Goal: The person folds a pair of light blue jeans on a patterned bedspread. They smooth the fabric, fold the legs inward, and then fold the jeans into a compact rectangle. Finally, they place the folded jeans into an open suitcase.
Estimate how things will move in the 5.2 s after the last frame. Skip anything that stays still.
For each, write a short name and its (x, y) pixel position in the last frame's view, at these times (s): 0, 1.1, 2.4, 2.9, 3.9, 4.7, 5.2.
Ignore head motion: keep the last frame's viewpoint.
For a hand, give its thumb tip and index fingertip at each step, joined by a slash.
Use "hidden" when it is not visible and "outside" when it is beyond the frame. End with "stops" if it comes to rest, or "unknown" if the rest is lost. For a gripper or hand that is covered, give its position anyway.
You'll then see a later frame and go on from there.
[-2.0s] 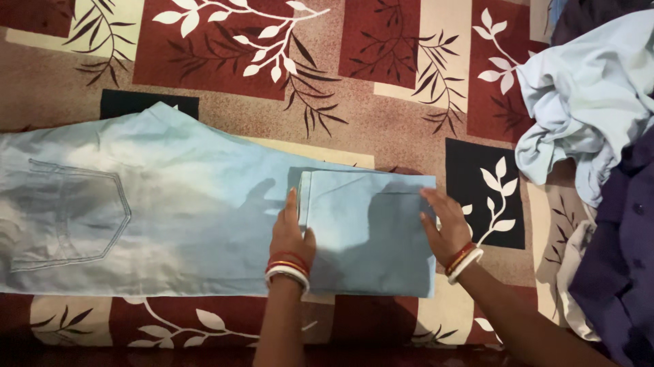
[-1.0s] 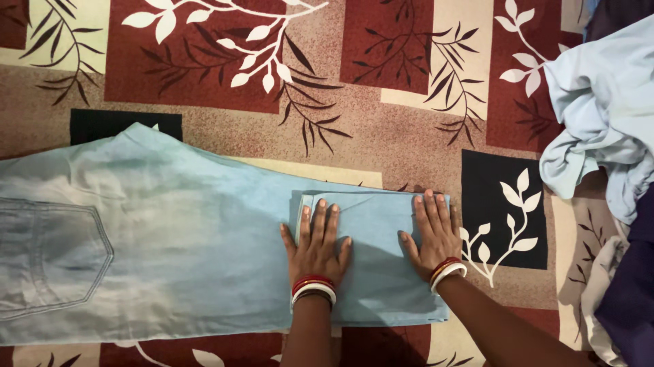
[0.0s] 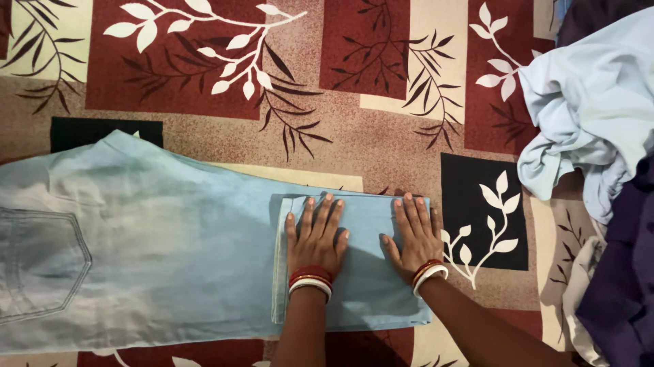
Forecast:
light blue jeans: (194, 250) (194, 250) (194, 250) (194, 250) (178, 247) (200, 265) (354, 277)
left hand: (345, 233)/(339, 203) (307, 248)/(295, 219) (306, 249)/(294, 218) (306, 251)/(295, 221) (300, 324)/(293, 276) (324, 319)/(310, 273) outside/(428, 304)
right hand: (385, 236)/(400, 200) (367, 290)/(372, 246) (428, 339)/(415, 311) (426, 297)/(439, 278) (426, 286)/(421, 268) (480, 298)/(470, 252) (594, 300)/(588, 255)

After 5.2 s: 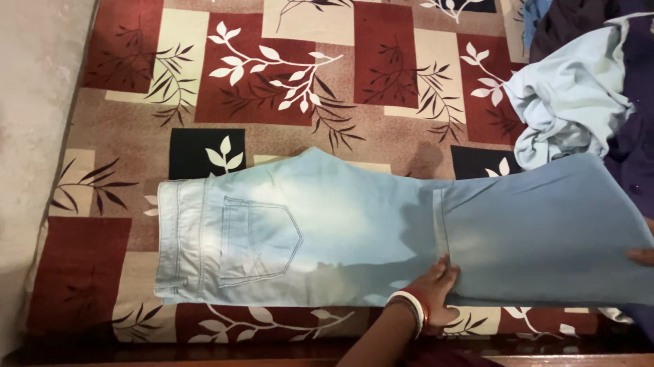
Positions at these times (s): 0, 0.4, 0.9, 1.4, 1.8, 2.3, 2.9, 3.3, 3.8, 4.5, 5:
light blue jeans: (388, 236) (380, 233) (338, 228) (284, 227) (286, 226) (292, 225) stops
left hand: (454, 315)/(453, 265) (423, 288)/(413, 263) (377, 234)/(376, 220) (343, 217)/(351, 208) (332, 217)/(328, 209) (315, 238)/(308, 202) (305, 238)/(296, 204) (306, 236)/(295, 206) (309, 255)/(292, 226) (315, 288)/(296, 255) (310, 288)/(301, 277)
right hand: (598, 253)/(587, 220) (586, 262)/(580, 219) (498, 258)/(496, 218) (405, 257)/(403, 213) (337, 272)/(335, 234) (390, 228)/(391, 209) (384, 219)/(401, 193) (387, 224)/(403, 196) (391, 260)/(407, 228) (393, 267)/(409, 235) (396, 271)/(411, 240)

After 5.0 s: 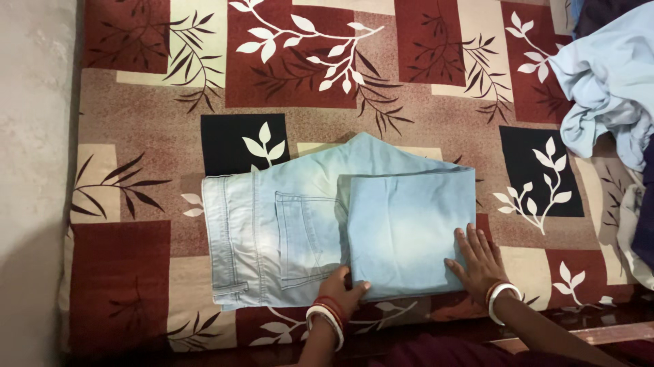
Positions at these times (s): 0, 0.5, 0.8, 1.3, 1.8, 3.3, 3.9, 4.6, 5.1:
light blue jeans: (342, 224) (342, 224) (342, 224) (344, 227) (379, 224) (417, 220) stops
left hand: (369, 284)/(353, 272) (289, 249)/(276, 234) (249, 249)/(199, 245) (245, 257)/(227, 241) (345, 247)/(314, 182) (420, 233)/(408, 196) (421, 235)/(408, 198) (436, 278)/(435, 239) (437, 280)/(440, 248)
right hand: (448, 260)/(460, 228) (427, 255)/(437, 221) (390, 247)/(390, 209) (383, 252)/(381, 213) (388, 238)/(388, 201) (466, 213)/(469, 191) (475, 219)/(494, 194) (357, 203)/(344, 178) (350, 188)/(338, 162)

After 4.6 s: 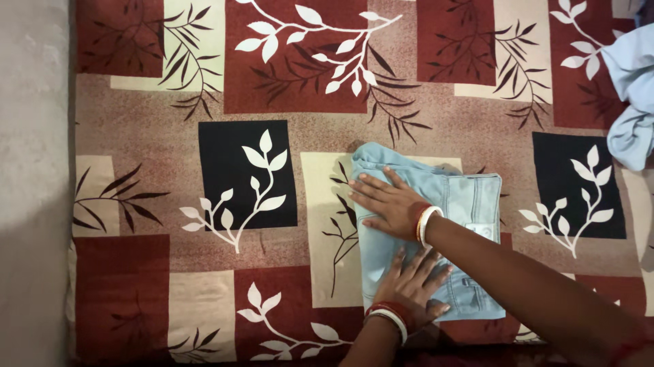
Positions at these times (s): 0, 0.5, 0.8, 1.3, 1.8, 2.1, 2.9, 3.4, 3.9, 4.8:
left hand: (447, 307)/(449, 264) (449, 309)/(454, 273) (449, 310)/(453, 273) (448, 305)/(455, 271) (447, 305)/(450, 271) (448, 303)/(448, 266) (440, 287)/(435, 249) (416, 259)/(400, 225) (394, 248)/(369, 222) (385, 256)/(368, 240)
right hand: (364, 221)/(351, 193) (358, 204)/(345, 174) (382, 220)/(375, 184) (380, 217)/(372, 183) (405, 224)/(405, 188) (412, 221)/(408, 187) (437, 233)/(441, 199) (443, 235)/(453, 202) (455, 232)/(463, 202) (478, 252)/(471, 234)

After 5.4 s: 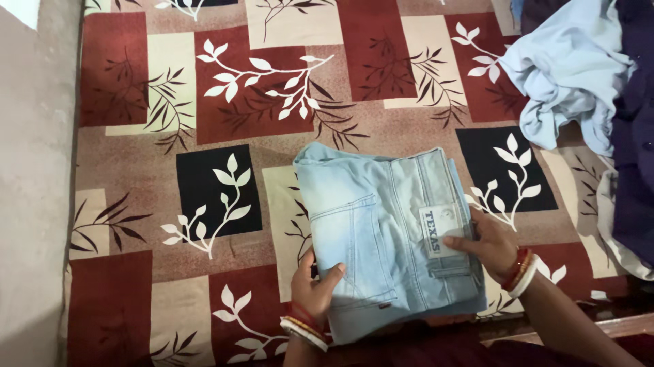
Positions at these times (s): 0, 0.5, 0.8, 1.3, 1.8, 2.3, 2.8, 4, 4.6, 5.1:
light blue jeans: (390, 240) (443, 264) (531, 301) (635, 358) (640, 310) (630, 284) (596, 264) (592, 267) (598, 269) (587, 267)
left hand: (340, 264)/(327, 243) (366, 299)/(349, 267) (428, 361)/(394, 304) outside outside/(483, 309) (531, 341)/(486, 283) (512, 326)/(465, 268) (494, 318)/(446, 262) (498, 324)/(456, 269) (503, 326)/(461, 271)
right hand: (447, 243)/(450, 220) (531, 259)/(516, 224) (641, 294)/(617, 231) outside outside outside outside outside outside outside

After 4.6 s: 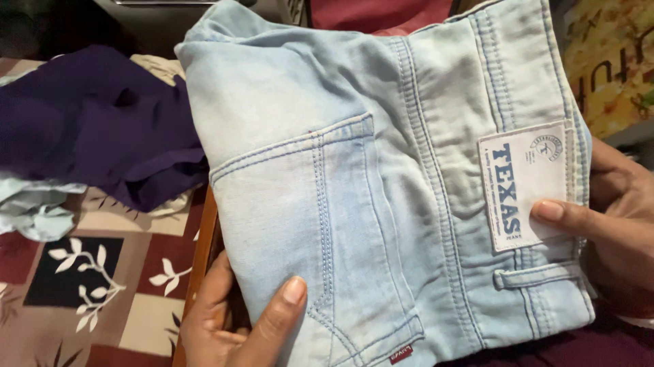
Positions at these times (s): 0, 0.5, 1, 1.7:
left hand: (294, 285)/(264, 234) (299, 286)/(268, 236) (293, 292)/(268, 238) (285, 312)/(261, 251)
right hand: (538, 208)/(523, 143) (532, 213)/(522, 155) (539, 214)/(526, 154) (552, 216)/(544, 170)

